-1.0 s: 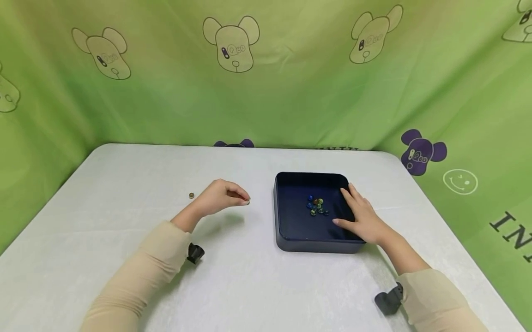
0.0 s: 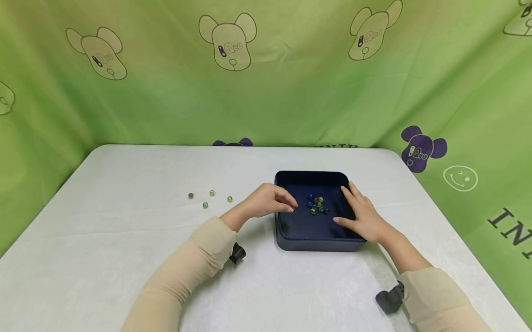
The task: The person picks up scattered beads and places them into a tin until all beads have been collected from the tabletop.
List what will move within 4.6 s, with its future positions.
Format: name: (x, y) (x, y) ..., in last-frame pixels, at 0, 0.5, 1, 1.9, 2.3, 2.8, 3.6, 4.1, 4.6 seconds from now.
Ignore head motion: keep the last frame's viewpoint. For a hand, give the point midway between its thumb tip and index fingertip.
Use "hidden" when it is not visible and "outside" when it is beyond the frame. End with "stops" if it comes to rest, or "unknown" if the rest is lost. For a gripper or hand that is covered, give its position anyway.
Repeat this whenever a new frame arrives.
amber glass bead: (295, 208) (303, 209) hidden hidden (318, 211) stops
left hand: (309, 209) (318, 209) (318, 209) (316, 212) (314, 208) (286, 209) (242, 207) (226, 203) (211, 195)

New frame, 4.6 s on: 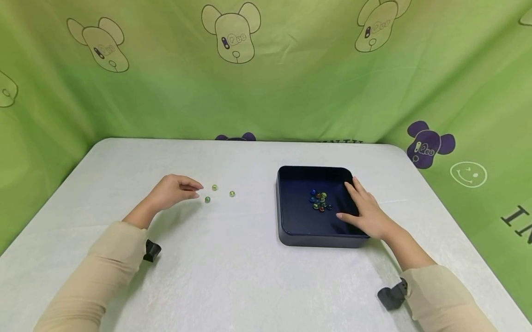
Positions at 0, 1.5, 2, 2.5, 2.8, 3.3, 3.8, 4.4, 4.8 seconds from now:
brown glass bead: hidden (200, 185) (219, 184) (243, 187) (257, 190) (281, 194) (296, 196) hidden hidden
left hand: (214, 191) (216, 186) (235, 184) (257, 188) (272, 190) (295, 194) (310, 196) (316, 200) (316, 203)

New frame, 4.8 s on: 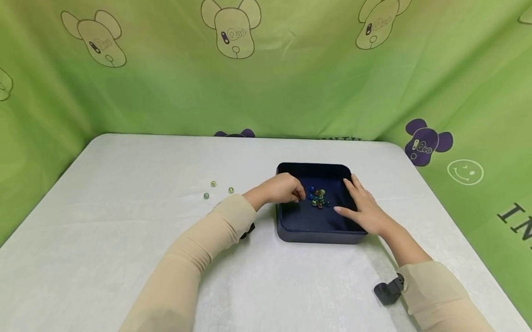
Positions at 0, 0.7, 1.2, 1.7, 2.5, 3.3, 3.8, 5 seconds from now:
green glass bead: (206, 196) (206, 196) (206, 196) (206, 196) (206, 196) (206, 196) (207, 196) (252, 185)
left hand: (315, 200) (312, 201) (316, 201) (295, 198) (239, 193) (221, 194) (224, 197) (266, 186)

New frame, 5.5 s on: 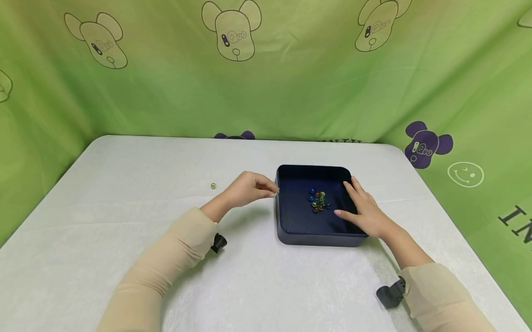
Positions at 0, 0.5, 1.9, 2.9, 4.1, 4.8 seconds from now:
green glass bead: (276, 194) (295, 201) hidden (311, 206) stops
left hand: (290, 194) (309, 200) (312, 207) (282, 197) (230, 183) (232, 185)

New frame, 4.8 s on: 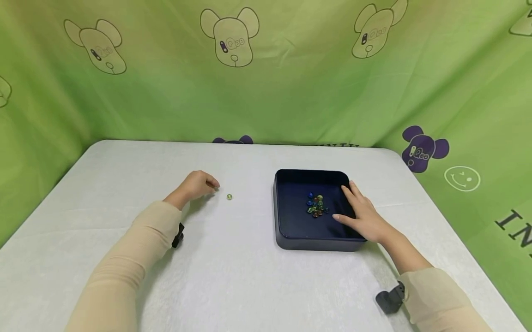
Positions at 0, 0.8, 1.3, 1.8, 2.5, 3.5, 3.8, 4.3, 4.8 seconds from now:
yellow-green glass bead: (215, 189) (219, 187) (230, 183) (248, 183) (283, 196) hidden hidden hidden (299, 209)
left hand: (230, 189) (233, 187) (245, 184) (261, 185) (296, 196) (316, 202) (313, 205) (311, 210) (315, 202)

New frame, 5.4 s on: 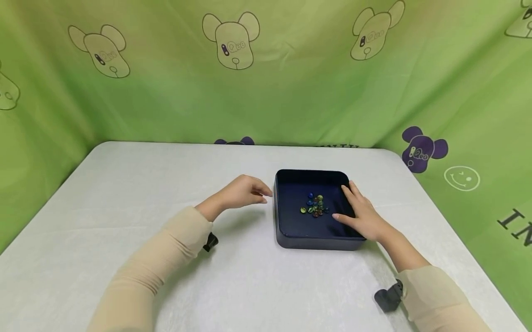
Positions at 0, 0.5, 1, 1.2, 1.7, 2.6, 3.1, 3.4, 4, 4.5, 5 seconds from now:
pale green glass bead: (231, 196) (231, 196) (231, 196) (231, 196) (231, 196) (242, 194) (264, 195) (275, 198) (299, 208) (302, 212) (305, 216)
left hand: (283, 199) (261, 197) (250, 199) (248, 198) (245, 197) (257, 194) (278, 195) (289, 198) (311, 208) (316, 214) (319, 217)

